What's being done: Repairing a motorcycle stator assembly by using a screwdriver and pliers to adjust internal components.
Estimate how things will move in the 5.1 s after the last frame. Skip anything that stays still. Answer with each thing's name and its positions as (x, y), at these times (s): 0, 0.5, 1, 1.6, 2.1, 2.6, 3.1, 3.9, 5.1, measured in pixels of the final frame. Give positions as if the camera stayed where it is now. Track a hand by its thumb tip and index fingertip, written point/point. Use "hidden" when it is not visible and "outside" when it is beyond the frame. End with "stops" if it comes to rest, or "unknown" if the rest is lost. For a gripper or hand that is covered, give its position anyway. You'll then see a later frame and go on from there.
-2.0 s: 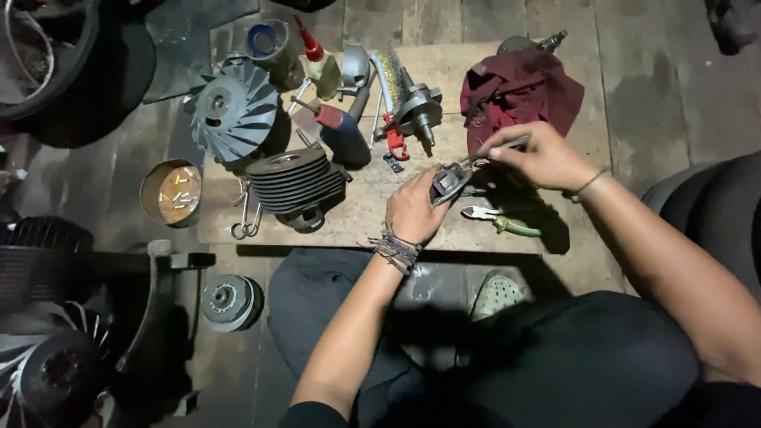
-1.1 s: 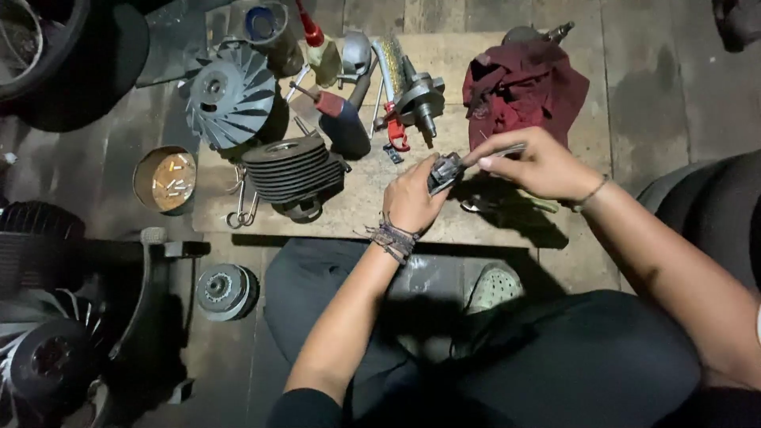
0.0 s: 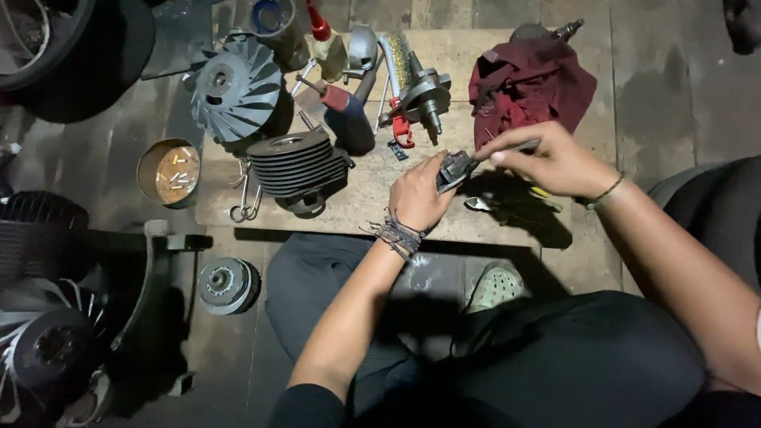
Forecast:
slim metal screwdriver: (507, 150) (503, 149) (515, 137) (508, 141) (517, 136) (500, 156) (510, 139) (519, 139) (501, 155)
right hand: (491, 159)/(476, 154) (491, 162)/(475, 158) (507, 150)/(493, 146) (500, 151)/(488, 148) (505, 143)/(490, 141) (487, 168)/(473, 167) (505, 153)/(493, 153) (513, 138)/(499, 136) (487, 159)/(472, 157)

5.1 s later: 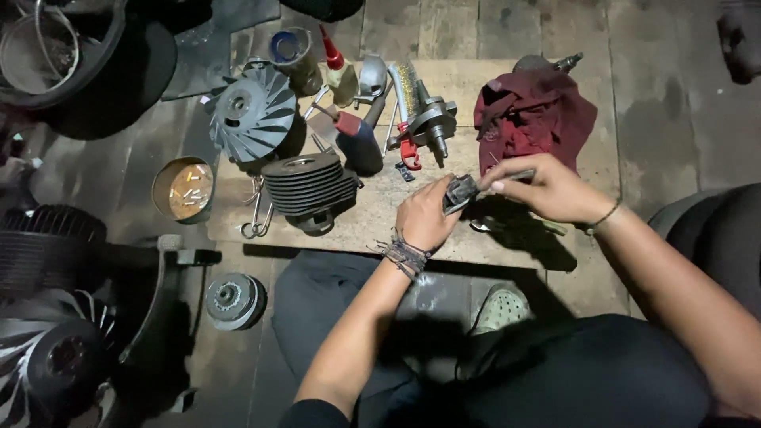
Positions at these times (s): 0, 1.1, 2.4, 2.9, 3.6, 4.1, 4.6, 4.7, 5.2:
slim metal screwdriver: (504, 180) (499, 183) (500, 176) (501, 178) (501, 180) (510, 168) (517, 161) (507, 172) (543, 151)
right hand: (491, 183)/(476, 181) (488, 192)/(474, 188) (491, 185)/(480, 183) (491, 189)/(478, 187) (489, 187)/(481, 187) (501, 183)/(489, 179) (511, 166)/(501, 165) (497, 179)/(482, 175) (534, 152)/(526, 154)

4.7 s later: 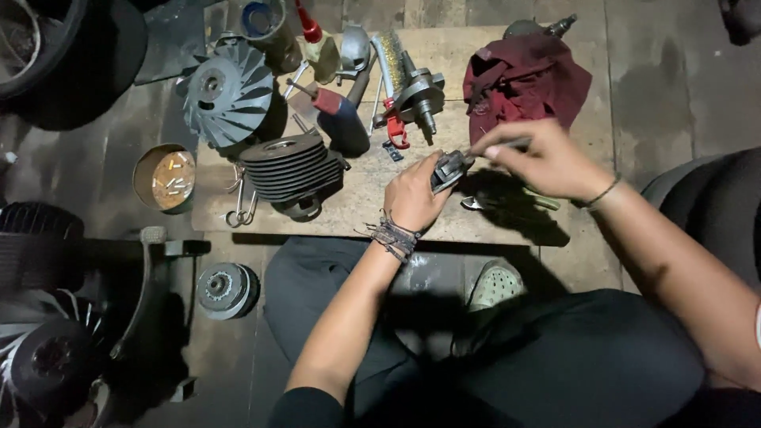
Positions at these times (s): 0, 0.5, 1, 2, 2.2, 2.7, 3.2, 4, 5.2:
small metal stator assembly: (448, 170) (438, 169) (431, 176) (439, 164) (449, 165) (448, 165) (450, 168) (458, 173) (444, 169)
slim metal screwdriver: (498, 146) (536, 122) (496, 137) (498, 132) (505, 131) (505, 142) (506, 134) (515, 135) (488, 125)
left hand: (449, 186)/(440, 154) (446, 178)/(429, 150) (437, 187)/(422, 161) (442, 179)/(430, 150) (449, 186)/(441, 154) (453, 181)/(442, 147) (454, 182)/(442, 152) (456, 188)/(449, 156) (453, 182)/(438, 156)
right hand: (487, 155)/(471, 151) (526, 123)/(518, 127) (495, 150)/(498, 145) (496, 139)/(484, 131) (501, 135)/(488, 124) (492, 153)/(484, 137) (498, 142)/(489, 135) (503, 144)/(493, 136) (479, 132)/(468, 123)

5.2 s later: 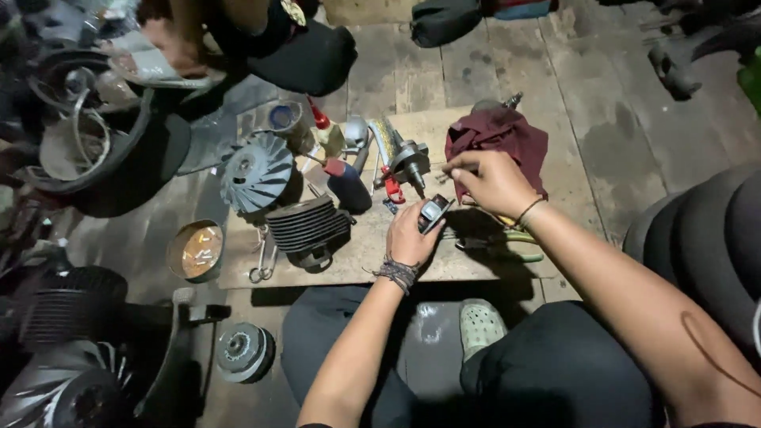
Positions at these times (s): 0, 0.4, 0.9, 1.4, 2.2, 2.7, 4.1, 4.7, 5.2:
slim metal screwdriver: (459, 170) (446, 182) (460, 185) (477, 170) (466, 189) (481, 179) (484, 175) (473, 184) (485, 175)
right hand: (453, 176)/(444, 170) (434, 193)/(423, 185) (451, 195)/(442, 189) (467, 175)/(461, 175) (454, 197)/(445, 190) (478, 181)/(469, 176) (476, 176)/(470, 170) (465, 193)/(457, 186) (477, 183)/(468, 177)

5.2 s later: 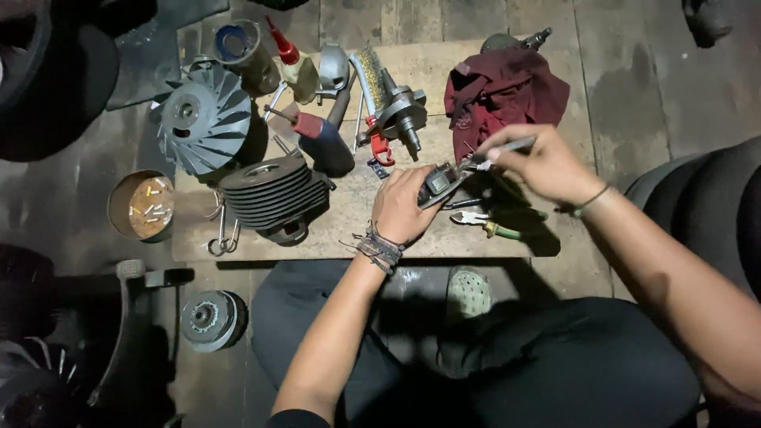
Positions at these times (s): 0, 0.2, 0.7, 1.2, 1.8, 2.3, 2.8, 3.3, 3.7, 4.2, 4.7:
slim metal screwdriver: (499, 150) (489, 157) (498, 144) (494, 159) (498, 153) (490, 153) (480, 153) (500, 140) (498, 146) (481, 156) (497, 144)
right hand: (488, 159)/(478, 150) (475, 171)/(465, 165) (485, 147)/(476, 141) (477, 165)/(467, 157) (497, 153)/(492, 151) (466, 194)/(465, 185) (485, 154)/(467, 136) (503, 123)/(482, 124) (497, 135)/(478, 134) (501, 127)/(483, 121) (501, 128)/(484, 123)

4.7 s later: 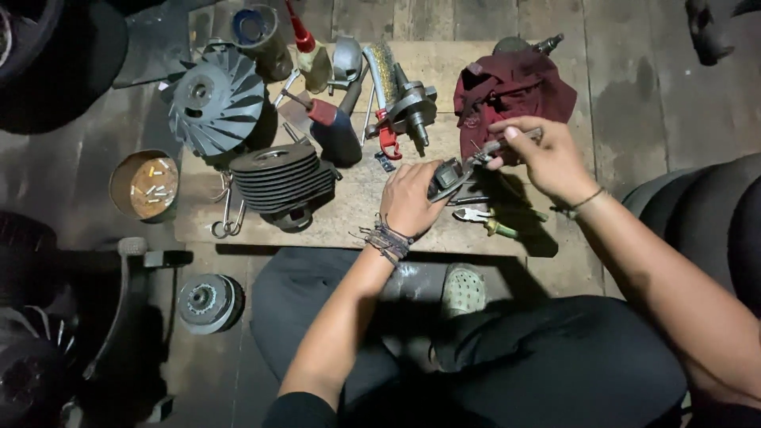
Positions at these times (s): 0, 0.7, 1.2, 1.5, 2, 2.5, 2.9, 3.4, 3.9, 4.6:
slim metal screwdriver: (503, 144) (488, 152) (490, 159) (494, 152) (503, 145) (495, 147) (490, 148) (503, 143) (489, 161) (517, 140)
right hand: (508, 128)/(492, 122) (480, 144)/(475, 143) (489, 152)/(480, 152) (498, 145)/(496, 144) (513, 133)/(500, 132) (495, 140)/(482, 140) (489, 144)/(476, 142) (506, 133)/(492, 133) (479, 162)/(467, 159) (525, 128)/(508, 132)

